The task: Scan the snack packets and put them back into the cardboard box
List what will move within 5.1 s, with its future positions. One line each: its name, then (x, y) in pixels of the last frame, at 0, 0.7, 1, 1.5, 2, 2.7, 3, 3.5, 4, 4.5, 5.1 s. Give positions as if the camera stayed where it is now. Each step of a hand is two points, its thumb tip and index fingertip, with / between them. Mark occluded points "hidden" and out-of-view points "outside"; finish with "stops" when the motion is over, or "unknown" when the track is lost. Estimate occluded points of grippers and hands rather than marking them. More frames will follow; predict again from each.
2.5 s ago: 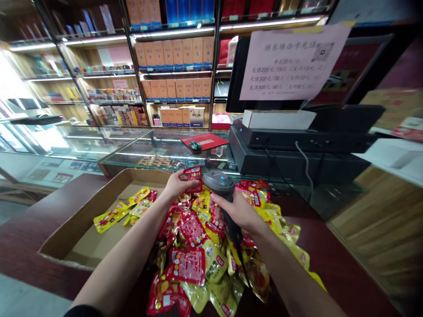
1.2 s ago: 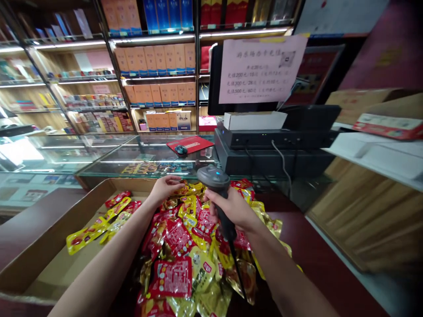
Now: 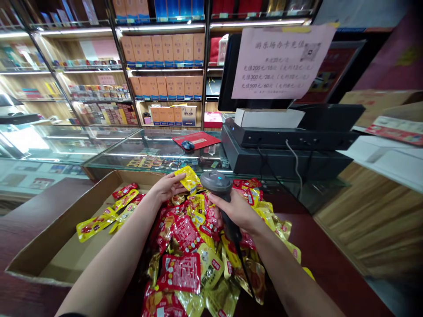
gray handheld barcode scanner: (221, 195) (206, 203) (206, 204) (209, 202) (210, 205) (234, 191) (232, 190) (223, 191) stops
yellow snack packet: (188, 178) (184, 176) (184, 177) (180, 174) (112, 194) (115, 218) stops
yellow snack packet: hidden hidden hidden hidden hidden hidden (197, 186) (189, 180) (177, 181) (190, 193) (200, 190)
left hand: (187, 175)/(185, 173) (181, 175)/(179, 174) (182, 175)/(181, 174) (177, 172)/(173, 170) (110, 192)/(109, 186) (193, 180)/(191, 177) (191, 190)/(194, 186) (188, 175)/(189, 177) (175, 163)/(193, 178) (194, 175)/(203, 193) (207, 191)/(207, 192)
right hand: (208, 196)/(211, 205) (194, 211)/(202, 215) (195, 211)/(203, 216) (196, 208)/(198, 210) (195, 213)/(198, 215) (220, 193)/(217, 197) (218, 191)/(216, 198) (211, 193)/(212, 199) (209, 197)/(209, 202) (209, 194)/(208, 198) (212, 192)/(210, 187)

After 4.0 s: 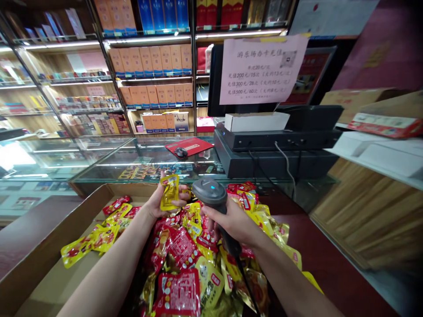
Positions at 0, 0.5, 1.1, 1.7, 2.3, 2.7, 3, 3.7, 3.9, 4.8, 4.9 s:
gray handheld barcode scanner: (215, 203) (217, 201) (216, 201) (213, 203) (212, 205) (212, 202) (211, 210) (202, 223) (209, 217) (217, 202) (214, 201)
yellow snack packet: (170, 192) (183, 203) (194, 199) (187, 189) (188, 189) (188, 188) (160, 182) (87, 266) stops
large red snack packet: (183, 247) (183, 247) (183, 247) (183, 247) (183, 247) (183, 247) (183, 247) (183, 247) (183, 247) (186, 221) (183, 202)
left hand: (166, 173)/(186, 187) (187, 184)/(197, 203) (201, 200)/(201, 200) (191, 192)/(191, 187) (192, 193)/(192, 189) (191, 193)/(191, 188) (163, 184)/(164, 178) (122, 237)/(132, 220) (169, 235)/(174, 219) (184, 220)/(186, 216) (184, 201)/(182, 199)
right hand: (202, 208)/(203, 213) (202, 205)/(202, 208) (205, 202)/(203, 196) (201, 204)/(206, 219) (200, 206)/(207, 222) (199, 206)/(200, 209) (194, 216)/(196, 215) (185, 234)/(187, 229) (192, 227)/(194, 222) (203, 206)/(203, 208) (201, 205)/(203, 206)

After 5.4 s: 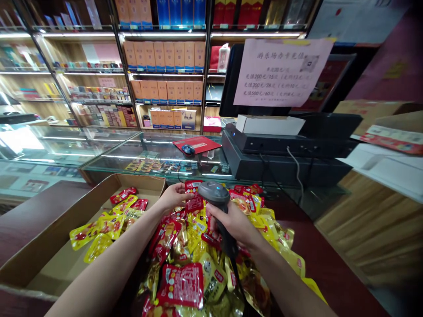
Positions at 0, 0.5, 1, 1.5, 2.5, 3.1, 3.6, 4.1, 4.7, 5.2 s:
gray handheld barcode scanner: (217, 204) (217, 205) (217, 205) (218, 205) (220, 206) (232, 202) (230, 201) (213, 209) (210, 210) (210, 211)
large red snack packet: (194, 195) (196, 198) (196, 197) (196, 197) (127, 211) stops
small red snack packet: (167, 237) (167, 237) (167, 237) (167, 237) (167, 237) (172, 227) (193, 185) (192, 179) stops
left hand: (197, 195)/(192, 191) (199, 197)/(193, 192) (198, 197)/(193, 192) (198, 197)/(194, 191) (133, 194)/(132, 188) (170, 245)/(168, 237) (195, 189)/(192, 183) (193, 183)/(191, 180) stops
right hand: (206, 204)/(208, 211) (206, 205)/(208, 219) (206, 205)/(204, 210) (206, 204)/(206, 208) (206, 209)/(206, 208) (219, 202)/(216, 205) (217, 201)/(216, 205) (201, 212)/(206, 218) (198, 213)/(202, 220) (198, 214)/(201, 220)

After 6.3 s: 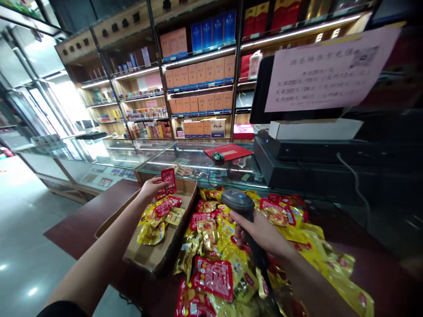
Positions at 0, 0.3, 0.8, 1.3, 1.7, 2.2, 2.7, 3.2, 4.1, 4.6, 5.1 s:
gray handheld barcode scanner: (243, 212) (242, 213) (250, 209) (259, 204) (256, 206) (254, 207) stops
small red snack packet: (169, 181) (177, 194) stops
yellow snack packet: hidden hidden hidden (230, 215) (230, 214) (226, 201) (216, 196) (226, 197) (226, 200) (206, 183) (160, 203)
left hand: (171, 182)/(169, 180) (163, 183)/(161, 178) (209, 193)/(207, 188) (230, 208)/(230, 204) (235, 220)/(223, 208) (230, 199)/(222, 193) (219, 192)/(221, 184) (228, 199)/(228, 192) (231, 202)/(231, 194) (208, 186)/(207, 178) (163, 184)/(160, 177)
right hand: (229, 212)/(232, 219) (228, 212)/(231, 220) (237, 208)/(238, 213) (245, 203)/(246, 210) (242, 203)/(244, 211) (242, 204)/(243, 211) (240, 205)/(241, 212) (240, 205)/(242, 213) (240, 205)/(244, 220) (239, 207)/(241, 213) (237, 210)/(241, 218)

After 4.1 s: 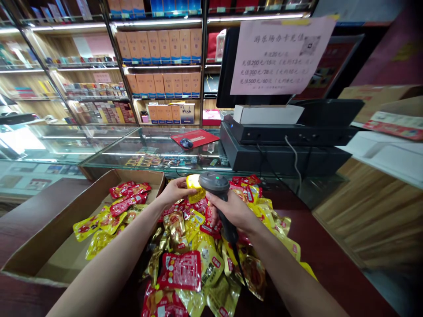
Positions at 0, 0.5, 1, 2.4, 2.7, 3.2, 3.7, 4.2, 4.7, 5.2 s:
gray handheld barcode scanner: (218, 195) (219, 196) (219, 198) (215, 195) (215, 195) (209, 200) (206, 201) (207, 202) (207, 201) (205, 207)
yellow snack packet: (195, 188) (173, 172) (119, 202) stops
gold foil snack packet: hidden hidden (176, 190) (187, 184) (187, 183) (186, 182) (186, 182) (186, 182) (183, 179) (117, 179)
left hand: (198, 191)/(198, 182) (173, 176)/(172, 167) (112, 181)/(110, 172) (179, 193)/(182, 186) (183, 187)/(188, 181) (186, 182)/(181, 179) (186, 182)/(180, 180) (185, 182)/(182, 180) (183, 178)/(178, 175) (118, 186)/(114, 183)
right hand: (206, 194)/(210, 209) (205, 196)/(207, 202) (202, 201)/(207, 207) (204, 196)/(206, 201) (203, 196)/(205, 199) (198, 203)/(202, 207) (194, 204)/(197, 207) (194, 204)/(196, 209) (195, 202)/(198, 206) (191, 212)/(194, 213)

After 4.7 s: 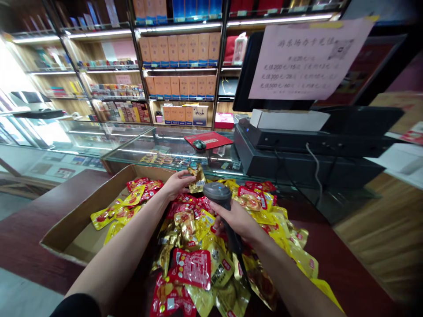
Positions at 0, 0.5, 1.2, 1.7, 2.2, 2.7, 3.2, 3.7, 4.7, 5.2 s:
gray handheld barcode scanner: (221, 203) (220, 208) (221, 206) (230, 197) (228, 198) (230, 197) (221, 203) (212, 207) (214, 205) (218, 205)
gold foil snack packet: (196, 179) (136, 174) (121, 197) stops
yellow snack packet: hidden hidden hidden hidden hidden (201, 177) (198, 180) (195, 180) (196, 181) (176, 167)
left hand: (197, 178)/(191, 174) (137, 180)/(133, 177) (176, 184)/(175, 179) (192, 184)/(196, 181) (192, 187)/(194, 189) (195, 176)/(197, 177) (202, 182)/(199, 179) (199, 181)/(197, 180) (199, 181)/(198, 181) (177, 167)/(175, 166)
right hand: (209, 202)/(211, 206) (206, 210)/(207, 213) (207, 209)/(209, 210) (217, 199)/(217, 201) (215, 199)/(213, 200) (217, 196)/(218, 199) (208, 204)/(210, 205) (200, 209)/(204, 209) (201, 208)/(204, 209) (205, 207)/(206, 205)

